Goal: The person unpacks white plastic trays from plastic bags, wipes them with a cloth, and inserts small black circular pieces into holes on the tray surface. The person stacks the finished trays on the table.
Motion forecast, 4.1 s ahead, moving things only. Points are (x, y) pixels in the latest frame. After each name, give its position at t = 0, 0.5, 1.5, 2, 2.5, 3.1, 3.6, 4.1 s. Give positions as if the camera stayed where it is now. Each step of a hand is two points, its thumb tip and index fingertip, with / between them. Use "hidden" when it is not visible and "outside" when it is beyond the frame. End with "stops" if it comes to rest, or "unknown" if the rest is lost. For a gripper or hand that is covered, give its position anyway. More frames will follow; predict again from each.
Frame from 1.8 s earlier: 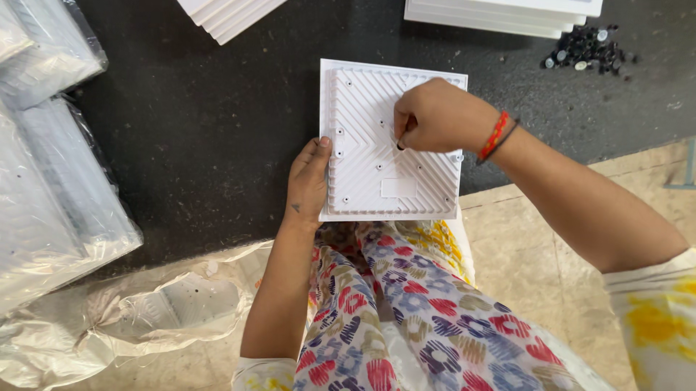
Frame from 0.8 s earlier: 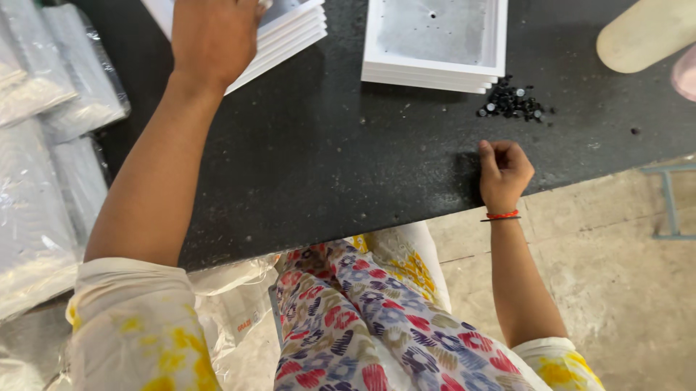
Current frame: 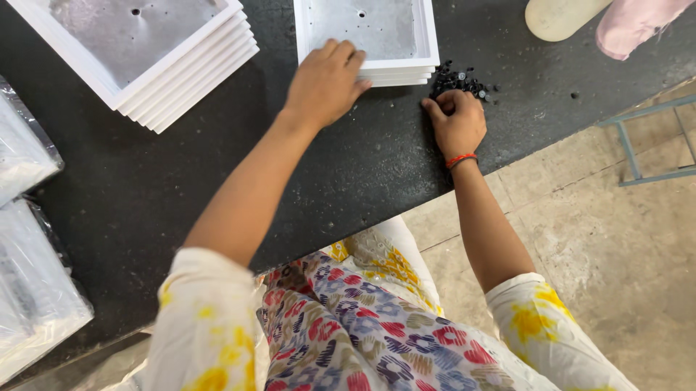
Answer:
white square plastic tray: (364, 22) (340, 87) (303, 184) (259, 196) (123, 25) outside (115, 5) (115, 5)
white square plastic tray: hidden (365, 33) (365, 33) (365, 33) (365, 33) (365, 33) (365, 33) outside
small black circular piece: hidden (436, 100) (316, 185) (290, 197) (214, 108) outside outside outside
right hand: (428, 99)/(440, 102) (437, 100)/(444, 98) (328, 181)/(327, 179) (351, 165)/(361, 160) (444, 131)/(440, 144) (430, 104)/(442, 102) (435, 103)/(443, 103) (448, 103)/(453, 97)

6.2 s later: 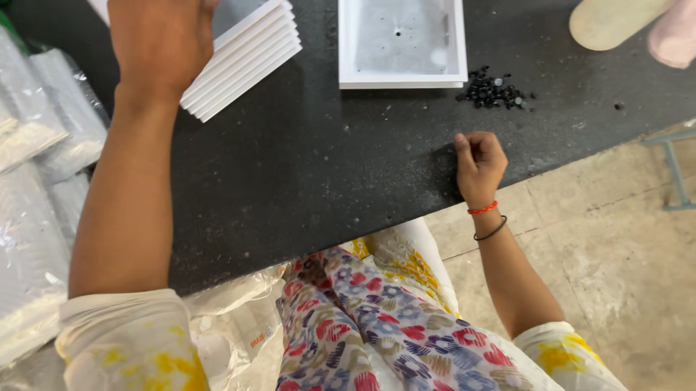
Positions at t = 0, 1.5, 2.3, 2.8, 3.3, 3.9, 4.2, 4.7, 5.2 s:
white square plastic tray: (400, 35) (368, 129) (355, 182) (269, 95) (199, 49) (128, 3) outside outside outside
white square plastic tray: hidden (403, 39) (403, 39) (403, 39) (403, 39) (403, 39) (403, 39) (415, 30) (348, 164)
small black circular piece: hidden (467, 113) (361, 179) (323, 63) hidden hidden hidden outside hidden
small black circular piece: hidden hidden hidden hidden hidden hidden hidden (483, 98) (405, 134)
left hand: (199, 2)/outside (296, 121)/(309, 126) (293, 178)/(311, 175) (238, 141)/(225, 124) unknown
right hand: (461, 136)/(466, 144) (471, 117)/(472, 110) (362, 175)/(367, 165) (446, 124)/(453, 130) (462, 125)/(467, 130) (469, 99)/(480, 104) (471, 100)/(478, 106) (483, 100)/(491, 96) (417, 136)/(415, 129)

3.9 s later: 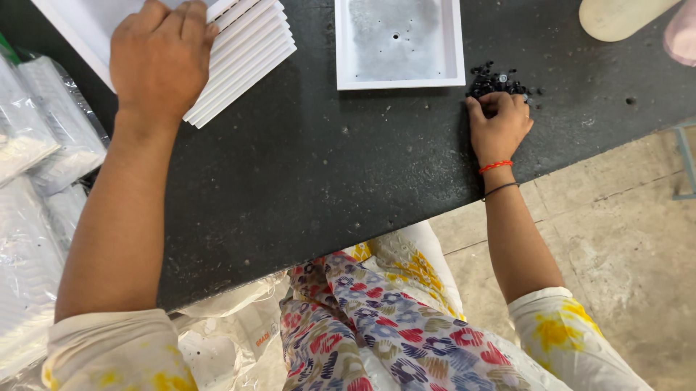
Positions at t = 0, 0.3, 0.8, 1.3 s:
white square plastic tray: (125, 16) (136, 13) (167, 3) (167, 3)
white square plastic tray: (398, 38) (398, 38) (413, 34) (347, 171)
small black circular piece: hidden hidden (485, 99) (404, 139)
left hand: (205, 28)/(197, 12) (237, 15)/(235, 7) (408, 81)/(404, 72) (291, 168)/(307, 170)
right hand: (471, 101)/(482, 105) (472, 102)/(480, 108) (485, 101)/(493, 97) (416, 140)/(415, 134)

